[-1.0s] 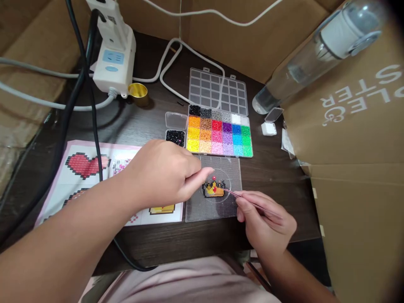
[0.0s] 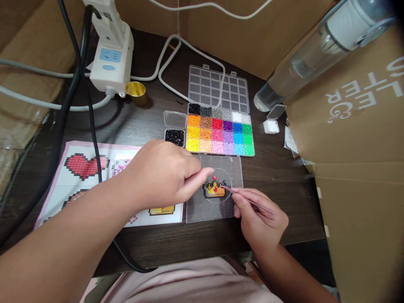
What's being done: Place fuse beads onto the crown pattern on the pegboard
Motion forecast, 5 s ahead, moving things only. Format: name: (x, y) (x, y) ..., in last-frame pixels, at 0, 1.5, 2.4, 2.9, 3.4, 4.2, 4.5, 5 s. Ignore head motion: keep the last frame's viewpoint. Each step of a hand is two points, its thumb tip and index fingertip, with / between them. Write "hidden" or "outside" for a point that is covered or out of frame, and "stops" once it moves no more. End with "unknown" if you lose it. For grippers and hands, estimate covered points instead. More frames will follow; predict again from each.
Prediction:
pink tweezers: (249, 200) (220, 137) (219, 139) (218, 139) (234, 141) (267, 147) (255, 194) (250, 195)
left hand: (209, 172)/(178, 181) (201, 169)/(183, 180) (203, 170)/(183, 179) (203, 170)/(183, 179) (202, 170)/(183, 179) (203, 165)/(179, 177) stops
right hand: (236, 197)/(236, 193) (212, 133)/(213, 134) stops

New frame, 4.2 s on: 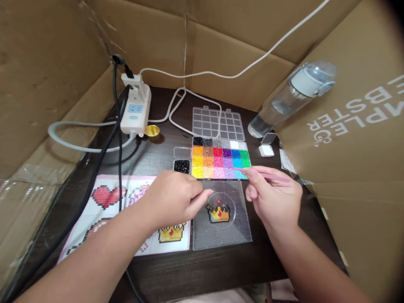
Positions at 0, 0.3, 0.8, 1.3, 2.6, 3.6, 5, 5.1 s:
pink tweezers: (263, 174) (260, 218) (255, 219) (255, 220) (264, 173) (228, 160) (224, 166) (224, 166)
right hand: (248, 170)/(248, 169) (250, 214)/(247, 211) (245, 218)/(244, 215) (245, 217)/(243, 215) (259, 166)/(258, 172) (223, 161)/(218, 161) (221, 163)/(217, 163) (220, 162)/(217, 163)

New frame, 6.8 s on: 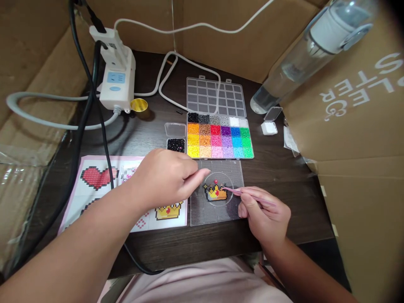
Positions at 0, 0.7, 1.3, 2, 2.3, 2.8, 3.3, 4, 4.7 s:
pink tweezers: (249, 196) (251, 198) (251, 197) (255, 194) (261, 146) (223, 142) (223, 143) (253, 162) (252, 200)
right hand: (243, 196)/(239, 192) (245, 196)/(240, 192) (244, 197)/(240, 193) (249, 193)/(245, 189) (253, 145)/(248, 144) (220, 138)/(217, 140) (219, 140)/(216, 142) (246, 160)/(241, 159) (244, 199)/(241, 194)

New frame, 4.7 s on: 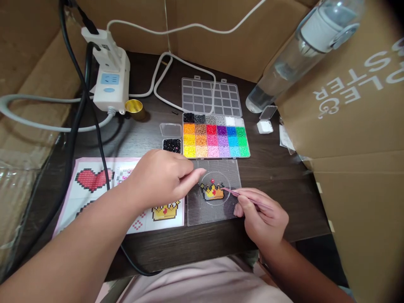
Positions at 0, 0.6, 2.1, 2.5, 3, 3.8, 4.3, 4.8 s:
pink tweezers: (248, 199) (247, 199) (224, 140) (216, 143) (214, 142) (254, 189) (249, 198) (247, 198)
right hand: (240, 198)/(237, 193) (240, 198)/(236, 195) (222, 137)/(217, 138) (214, 141)/(209, 142) (212, 142)/(208, 144) (248, 187)/(243, 183) (243, 199)/(238, 194) (242, 199)/(238, 195)

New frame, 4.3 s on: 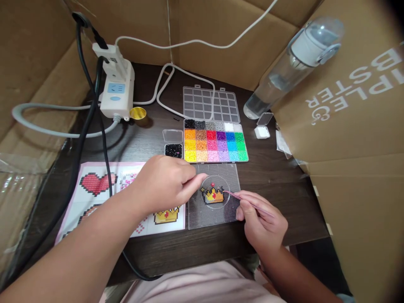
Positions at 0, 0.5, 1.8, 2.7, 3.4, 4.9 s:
pink tweezers: (248, 201) (247, 201) (258, 155) (275, 155) (268, 153) (216, 146)
left hand: (203, 178)/(180, 187) (202, 178)/(180, 187) (197, 174)/(174, 185) (163, 156)/(140, 175) (162, 149)/(133, 178) (169, 161)/(145, 190)
right hand: (243, 202)/(238, 197) (242, 202)/(238, 198) (254, 147)/(247, 146) (282, 138)/(277, 149) (275, 138)/(267, 146) (210, 143)/(210, 144)

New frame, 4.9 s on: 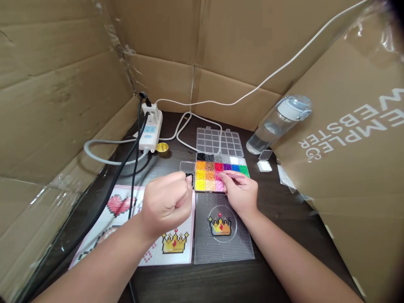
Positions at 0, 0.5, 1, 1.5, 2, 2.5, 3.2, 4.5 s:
pink tweezers: (226, 176) (226, 176) (227, 177) (227, 177) (227, 177) (227, 177) (241, 177) (256, 232)
right hand: (221, 173)/(221, 174) (222, 174)/(222, 176) (223, 174)/(222, 177) (223, 174)/(222, 176) (223, 175)/(221, 177) (223, 175)/(221, 177) (235, 172)/(233, 178) (248, 231)/(244, 226)

